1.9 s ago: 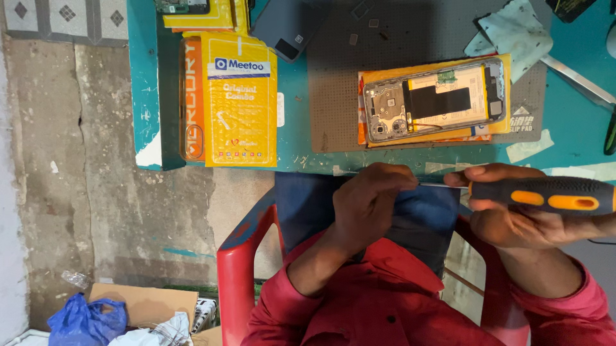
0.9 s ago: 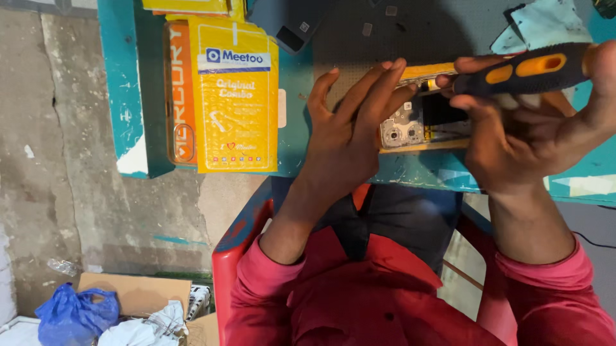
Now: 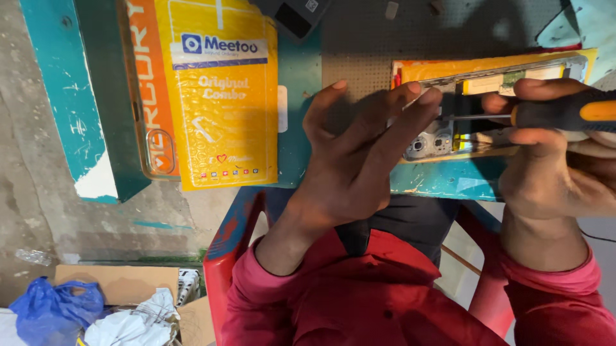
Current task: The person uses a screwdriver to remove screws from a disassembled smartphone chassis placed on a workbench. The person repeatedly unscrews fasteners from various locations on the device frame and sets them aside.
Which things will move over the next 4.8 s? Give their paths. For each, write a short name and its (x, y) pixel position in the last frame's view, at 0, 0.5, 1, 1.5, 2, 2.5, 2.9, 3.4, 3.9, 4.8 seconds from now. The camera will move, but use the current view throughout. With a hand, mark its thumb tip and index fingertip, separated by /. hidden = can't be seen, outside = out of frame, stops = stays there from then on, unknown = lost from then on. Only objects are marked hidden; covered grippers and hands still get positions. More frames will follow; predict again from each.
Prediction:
black and orange screwdriver: (560, 112) (544, 138) (535, 150) (530, 152) (531, 152) (525, 146) (520, 146) (518, 152) (489, 165) (488, 155)
left hand: (386, 131)/(424, 99) (371, 143)/(413, 114) (374, 143)/(389, 101) (373, 147)/(388, 99) (369, 148)/(384, 97) (367, 150)/(382, 91) (366, 150)/(376, 88) (368, 144)/(368, 90) (425, 193)/(378, 77) (422, 169)/(389, 74)
right hand: (540, 109)/(509, 129) (514, 138)/(505, 123) (564, 151)/(499, 125) outside/(488, 118) (596, 155)/(494, 123) (522, 164)/(489, 131) outside/(488, 131) (470, 150)/(607, 176) (441, 166)/(536, 179) (435, 164)/(554, 170)

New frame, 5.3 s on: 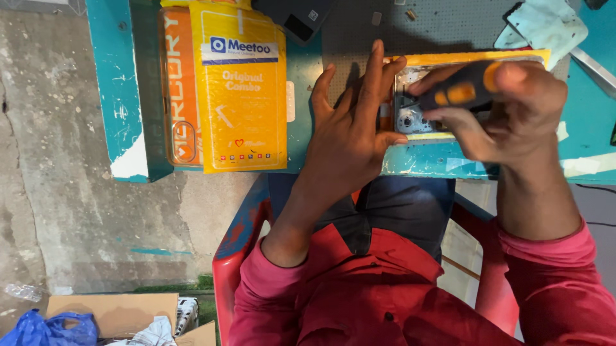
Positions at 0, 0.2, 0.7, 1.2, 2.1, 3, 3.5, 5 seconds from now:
black and orange screwdriver: (456, 90) (460, 97) (457, 92) (458, 97) (410, 130) (424, 122) (411, 129) outside
left hand: (413, 140)/(378, 56) (407, 136)/(380, 55) (409, 139)/(380, 55) (409, 138)/(375, 52) (385, 158)/(356, 89) (375, 138)/(360, 61) (379, 137)/(365, 60) outside
right hand: (419, 120)/(490, 66) (420, 134)/(496, 73) (430, 113)/(484, 65) (421, 133)/(491, 64) (414, 145)/(437, 116) (397, 139)/(466, 107) (411, 133)/(437, 115) outside

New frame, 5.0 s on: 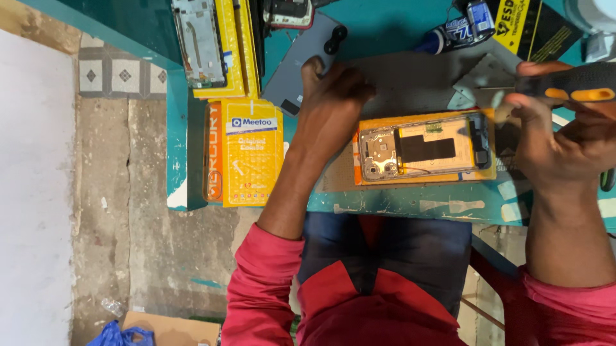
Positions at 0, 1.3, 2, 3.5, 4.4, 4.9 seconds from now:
black and orange screwdriver: (563, 86) (519, 110) hidden hidden (589, 104) (580, 234)
left hand: (362, 98)/(370, 92) (345, 173)/(344, 163) (345, 182)/(336, 177) (346, 180)/(335, 178) (347, 182)/(339, 174) (393, 198)/(386, 197)
right hand: (514, 94)/(561, 75) (510, 125)/(501, 119) outside outside/(609, 141) (600, 124)/(576, 103) (550, 234)/(558, 204)

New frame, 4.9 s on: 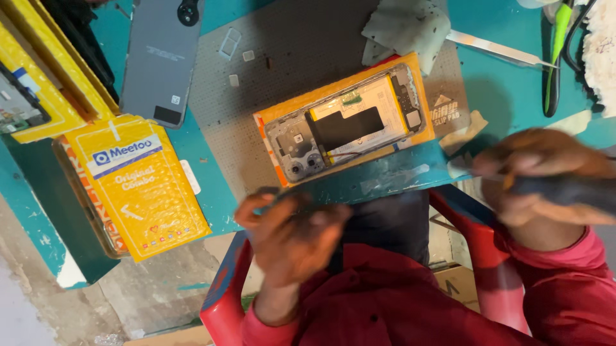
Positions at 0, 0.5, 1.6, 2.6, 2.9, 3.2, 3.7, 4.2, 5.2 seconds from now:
black and orange screwdriver: (553, 188) (520, 222) (513, 213) (552, 111) (543, 111) (530, 120) (517, 105) (504, 102) (489, 93)
left hand: (332, 206)/(319, 219) (388, 182)/(369, 174) (390, 177)/(369, 166) (400, 116)/(422, 69) (404, 114)/(413, 73) (405, 115)/(408, 72) (382, 124)/(387, 73) (353, 143)/(353, 98) (325, 172)/(243, 118)
right hand: (519, 190)/(527, 155) (449, 224)/(453, 193) (454, 216)/(456, 186) (495, 121)/(575, 115) (492, 113)/(609, 125) (489, 111)/outside (465, 113)/outside (446, 114)/(591, 99) (446, 117)/(546, 71)

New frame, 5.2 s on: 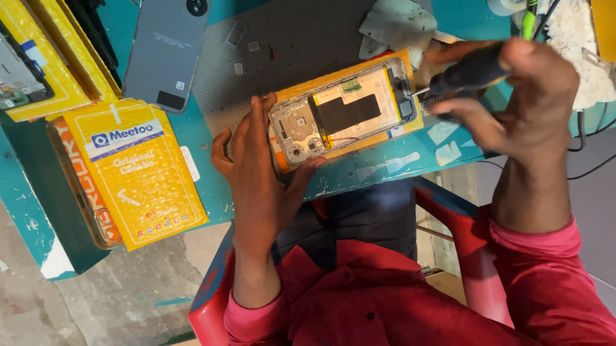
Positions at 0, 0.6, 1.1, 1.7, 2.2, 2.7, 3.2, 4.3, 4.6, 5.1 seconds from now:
black and orange screwdriver: (467, 73) (448, 81) (471, 69) (483, 61) (479, 68) (477, 79) (416, 81) (491, 122) (594, 80) (481, 93)
right hand: (431, 104)/(511, 40) (430, 109)/(519, 42) (474, 95)/(481, 67) (485, 81)/(472, 77) (495, 90)/(480, 79) (489, 110)/(468, 94) (451, 75)/(504, 29) (453, 78)/(547, 39) (520, 87)/outside (460, 108)/(482, 52)

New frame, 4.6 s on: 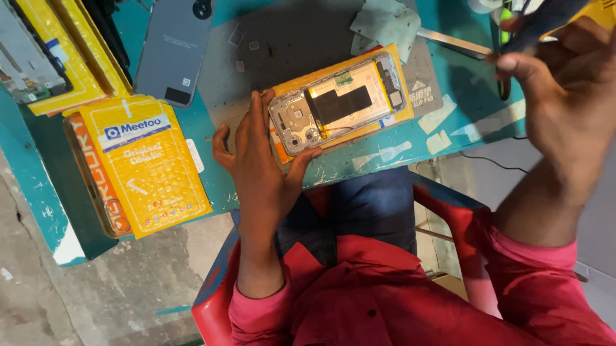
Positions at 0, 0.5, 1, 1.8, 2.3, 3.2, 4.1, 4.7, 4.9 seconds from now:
black and orange screwdriver: (534, 27) (449, 54) (456, 45) (471, 26) (471, 26) (471, 26) (466, 45) (509, 86) (459, 132)
left hand: (322, 150)/(251, 94) (317, 149)/(248, 93) (319, 148)/(252, 91) (319, 146)/(252, 90) (400, 142)/(396, 134) (421, 121)/(424, 113) (360, 155)/(357, 155) (365, 155)/(358, 153) (363, 160)/(357, 156)
right hand: (497, 68)/outside (446, 92)/(461, 39) (429, 59)/(428, 44) (416, 74)/(426, 66) (406, 138)/(417, 125) (433, 127)/(432, 116) (452, 80)/(474, 48) (510, 112)/(509, 96) (463, 151)/(475, 122)

